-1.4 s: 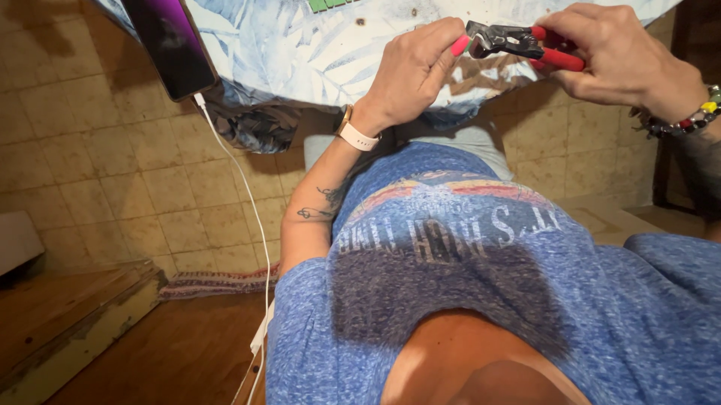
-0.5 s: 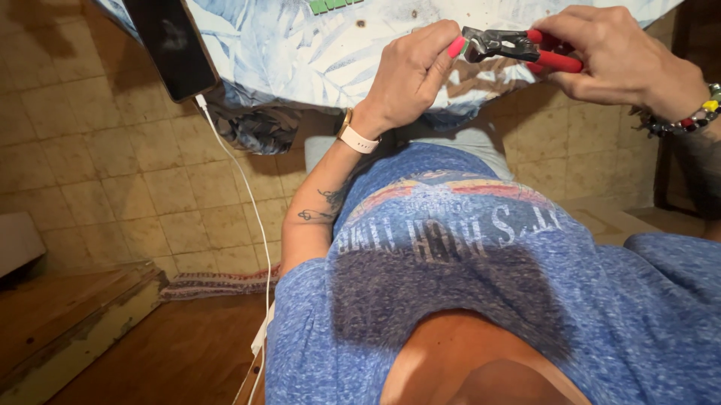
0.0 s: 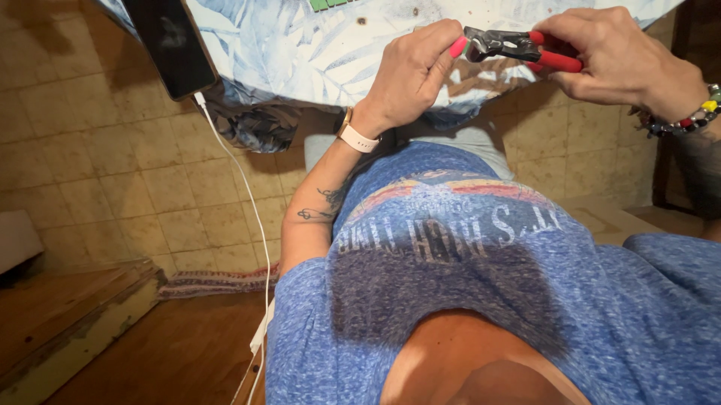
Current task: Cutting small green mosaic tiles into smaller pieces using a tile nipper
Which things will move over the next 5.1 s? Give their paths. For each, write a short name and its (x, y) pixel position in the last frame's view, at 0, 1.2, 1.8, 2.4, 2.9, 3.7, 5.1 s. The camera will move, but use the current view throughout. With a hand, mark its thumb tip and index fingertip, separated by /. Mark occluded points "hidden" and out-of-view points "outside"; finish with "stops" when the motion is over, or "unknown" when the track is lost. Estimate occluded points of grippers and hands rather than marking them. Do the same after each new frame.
red-handled tile nipper: (515, 46) (517, 50) (515, 49) outside outside outside outside
small green mosaic tile: (465, 48) (470, 46) (467, 47) (426, 14) outside outside hidden
left hand: (458, 45)/(451, 58) (464, 40)/(453, 58) (461, 42)/(454, 55) (422, 22)/(433, 42) (391, 13)/(391, 16) (419, 33)/(432, 40) (404, 33)/(419, 58)
right hand: (553, 73)/(537, 36) (557, 78)/(534, 40) (557, 77)/(535, 38) (575, 24)/outside outside (451, 29)/outside (427, 51)/(410, 24)

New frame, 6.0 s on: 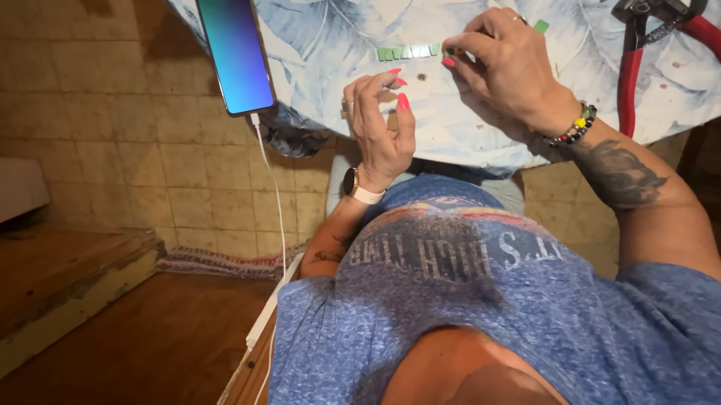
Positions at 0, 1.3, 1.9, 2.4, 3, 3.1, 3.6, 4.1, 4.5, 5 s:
red-handled tile nipper: (659, 23) (659, 23) (659, 23) (665, 26) outside (685, 50) (670, 28) (645, 40) (626, 42) (607, 43)
small green mosaic tile: (516, 50) (516, 50) hidden hidden hidden hidden (536, 91) (534, 70) (464, 6) (448, 17)
left hand: (400, 100)/(396, 78) (387, 107)/(376, 81) (490, 98)/(491, 82) (510, 59)/(509, 47) (507, 47)/(510, 47) (514, 58)/(514, 51) (528, 91)/(540, 84) (527, 67)/(552, 54) (455, 18)/outside (437, 25)/outside
right hand: (450, 54)/(451, 40) (501, 177)/(474, 113) (517, 159)/(524, 82) (627, 55)/(648, 72) outside (700, 91)/(698, 110) (657, 67)/(663, 50) (619, 77)/(635, 48) (600, 75)/(607, 52) (592, 71)/(597, 53)

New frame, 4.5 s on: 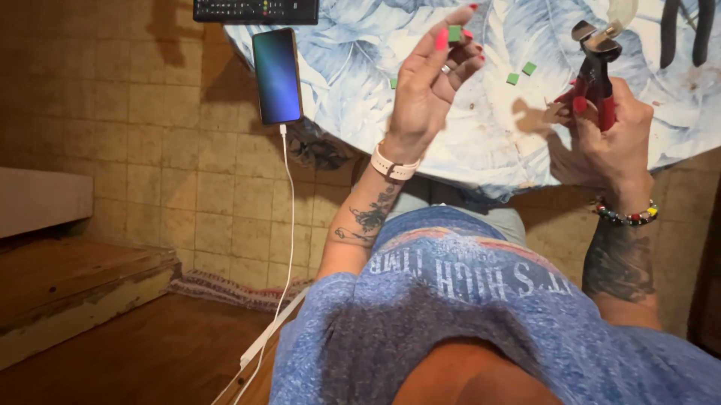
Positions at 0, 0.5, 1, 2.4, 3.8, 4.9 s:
red-handled tile nipper: (596, 74) (583, 77) (576, 79) (570, 82) (601, 103) (601, 100)
small green mosaic tile: (454, 34) (442, 42) (442, 43) (447, 55) hidden hidden
left hand: (447, 43)/(467, 16) (433, 48)/(453, 21) (430, 47)/(455, 28) (433, 58)/(459, 44) (529, 118)/(531, 73) (525, 129)/(521, 143)
right hand: (577, 101)/(584, 86) (573, 100)/(577, 88) (565, 99)/(571, 85) (570, 105)/(569, 88) (533, 122)/(554, 116) (549, 127)/(556, 115)

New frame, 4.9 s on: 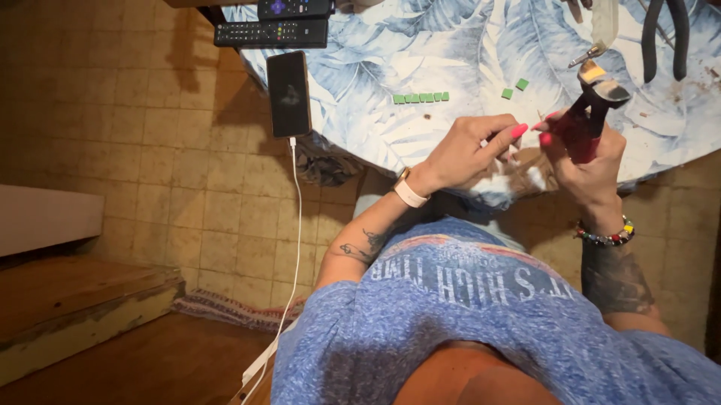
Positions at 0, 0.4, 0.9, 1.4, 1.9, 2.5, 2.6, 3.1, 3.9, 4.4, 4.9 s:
red-handled tile nipper: (590, 110) (561, 110) (591, 100) (590, 123) (581, 138) (585, 123) (582, 116) (560, 113) (559, 116) (558, 117) (564, 121)
small green mosaic tile: hidden hidden hidden (526, 134) hidden hidden hidden (521, 96) (515, 102) (515, 107) (520, 110)
left hand: (519, 132)/(516, 147) (517, 130)/(516, 127) (518, 128)/(502, 136) (525, 128)/(529, 154) (523, 143)/(527, 162) (514, 111)/(511, 134) (515, 97)/(505, 122) (517, 89)/(509, 106) (512, 97)/(498, 108) (512, 103)/(499, 113) (517, 105)/(507, 116)
right hand: (543, 134)/(548, 123) (540, 136)/(542, 127) (536, 141)/(549, 132) (523, 140)/(547, 124) (525, 154)/(542, 144) (569, 138)/(571, 132) (581, 134)/(580, 126) (585, 136)/(589, 121) (587, 144)/(587, 110) (588, 146)/(588, 108) (594, 147)/(595, 115)

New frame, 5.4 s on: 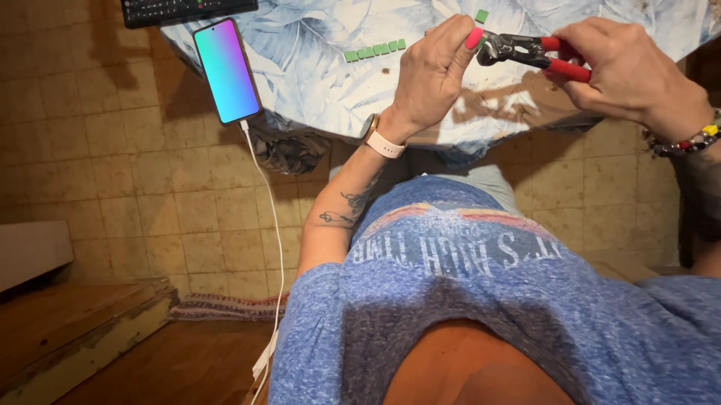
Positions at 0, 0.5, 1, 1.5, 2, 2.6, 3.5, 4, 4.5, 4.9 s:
red-handled tile nipper: (528, 52) (527, 52) (529, 55) (572, 32) (547, 32) (537, 37) (533, 58) (514, 67) (510, 73) (503, 78)
small green mosaic tile: (479, 44) (477, 49) (479, 50) (480, 44) (481, 51) (479, 65) (483, 79) (481, 81) (479, 85) hidden
left hand: (474, 39)/(463, 55) (475, 42)/(463, 57) (473, 44)/(462, 62) (472, 43)/(485, 65) (472, 52)/(492, 72) (473, 68)/(492, 86) (470, 82)/(486, 87) (467, 81)/(481, 89) (468, 83)/(479, 97) (470, 82)/(476, 101)
right hand: (559, 73)/(556, 43) (555, 76)/(552, 41) (562, 79)/(562, 57) (493, 62)/(516, 43) (480, 50)/(500, 39) (480, 64)/(496, 47) (482, 73)/(491, 65) (477, 83)/(494, 62) (487, 84)/(496, 58) (486, 87)/(494, 62)

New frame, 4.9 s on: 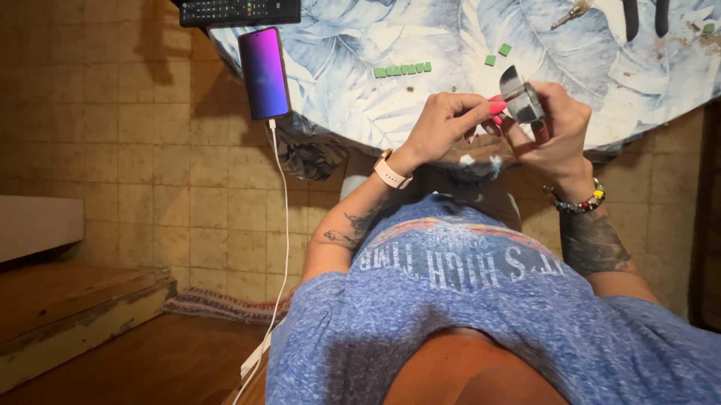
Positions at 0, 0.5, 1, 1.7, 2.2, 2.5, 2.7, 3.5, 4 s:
red-handled tile nipper: (527, 107) (533, 109) (549, 105) (559, 93) (542, 79) (532, 78) (531, 78) (527, 87) (533, 88)
small green mosaic tile: hidden hidden hidden (493, 107) (478, 72) (483, 62) (483, 64) (487, 70) (491, 72)
left hand: (496, 106)/(500, 124) (500, 105)/(497, 121) (506, 111)/(485, 132) (492, 93)/(489, 112) (478, 58)/(471, 80) (480, 53)/(473, 73) (481, 54)/(474, 74) (485, 63)/(473, 74) (489, 65)/(477, 79)
right hand: (510, 114)/(520, 91) (521, 118)/(525, 92) (507, 120)/(521, 101) (523, 106)/(531, 93) (554, 105)/(551, 85) (550, 100)/(551, 85) (549, 99)/(553, 89) (544, 107)/(552, 99) (554, 110)/(562, 101)

